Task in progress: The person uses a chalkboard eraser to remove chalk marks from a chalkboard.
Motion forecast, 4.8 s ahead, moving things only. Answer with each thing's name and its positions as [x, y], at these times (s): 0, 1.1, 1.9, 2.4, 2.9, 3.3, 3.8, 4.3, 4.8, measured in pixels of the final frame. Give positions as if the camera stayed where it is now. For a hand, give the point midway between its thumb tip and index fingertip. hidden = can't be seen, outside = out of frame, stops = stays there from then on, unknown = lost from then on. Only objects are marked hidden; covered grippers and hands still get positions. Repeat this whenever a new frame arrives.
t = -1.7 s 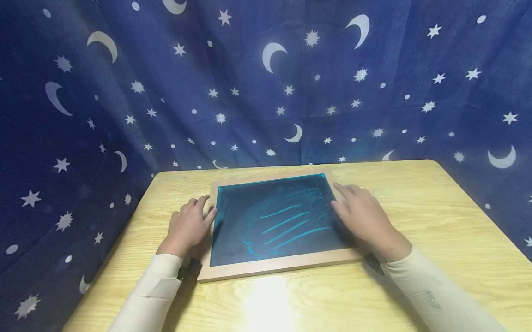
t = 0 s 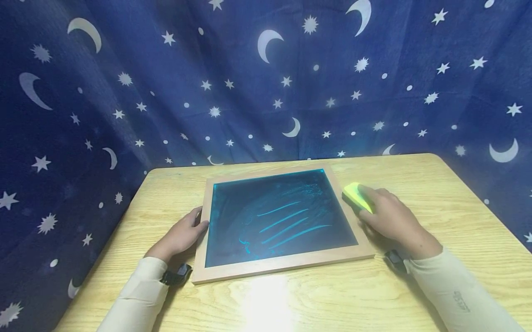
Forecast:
yellow chalkboard eraser: [358, 197] [345, 218] [342, 220] [338, 220] [330, 223] [322, 226] [313, 233] [303, 239] [295, 246]
right hand: [364, 198] [349, 220] [347, 222] [342, 224] [333, 227] [326, 231] [317, 237] [309, 245] [299, 252]

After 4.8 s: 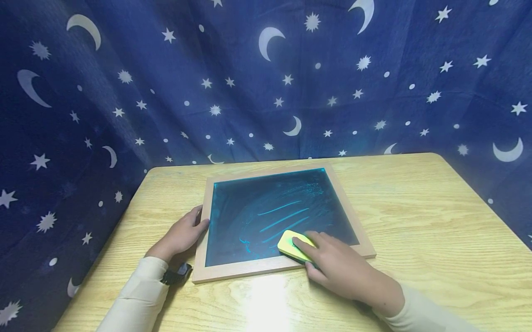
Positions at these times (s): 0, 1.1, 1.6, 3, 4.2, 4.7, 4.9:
yellow chalkboard eraser: [296, 245] [327, 230] [340, 222] [307, 232] [276, 244] stops
right hand: [300, 251] [336, 240] [348, 234] [313, 239] [280, 252] [282, 250] [285, 249]

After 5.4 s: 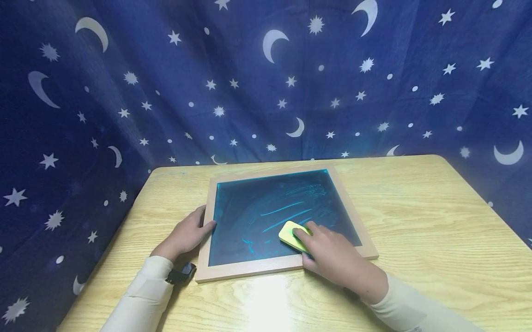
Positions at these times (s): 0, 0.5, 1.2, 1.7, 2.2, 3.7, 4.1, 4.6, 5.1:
yellow chalkboard eraser: [295, 236] [306, 230] [323, 219] [328, 215] [321, 219] [273, 239] [270, 241] [283, 234] [296, 226]
right hand: [302, 244] [314, 238] [331, 226] [336, 222] [327, 225] [278, 248] [274, 249] [287, 241] [301, 231]

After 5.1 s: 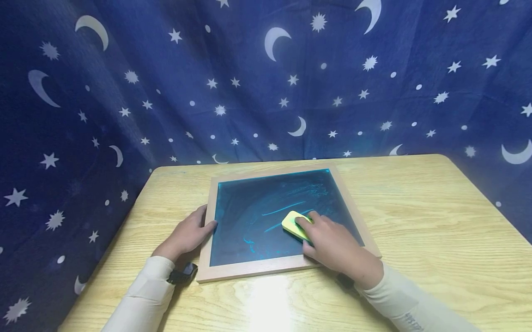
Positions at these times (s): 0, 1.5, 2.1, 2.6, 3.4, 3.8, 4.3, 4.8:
yellow chalkboard eraser: [298, 226] [322, 209] [318, 211] [307, 215] [286, 228] [284, 229] [294, 221] [305, 214]
right hand: [303, 232] [327, 214] [323, 217] [313, 222] [290, 236] [289, 238] [300, 229] [311, 220]

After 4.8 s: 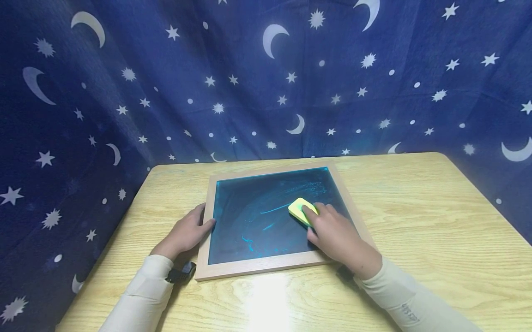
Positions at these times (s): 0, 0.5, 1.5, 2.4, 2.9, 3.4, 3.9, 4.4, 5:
yellow chalkboard eraser: [303, 212] [308, 210] [287, 220] [278, 229] [291, 217] [304, 210] [309, 206] [306, 207] [287, 219]
right hand: [309, 219] [313, 216] [293, 229] [285, 237] [298, 225] [310, 218] [317, 214] [313, 216] [294, 229]

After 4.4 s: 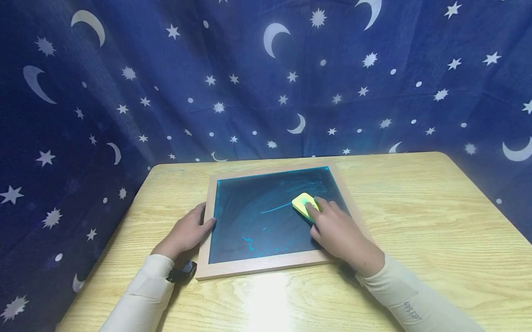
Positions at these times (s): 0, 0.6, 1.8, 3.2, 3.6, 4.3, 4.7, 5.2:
yellow chalkboard eraser: [307, 207] [287, 219] [273, 231] [319, 206] [316, 204] [301, 208] [290, 216] [290, 216]
right hand: [314, 216] [294, 229] [283, 240] [327, 215] [323, 212] [306, 219] [297, 226] [296, 226]

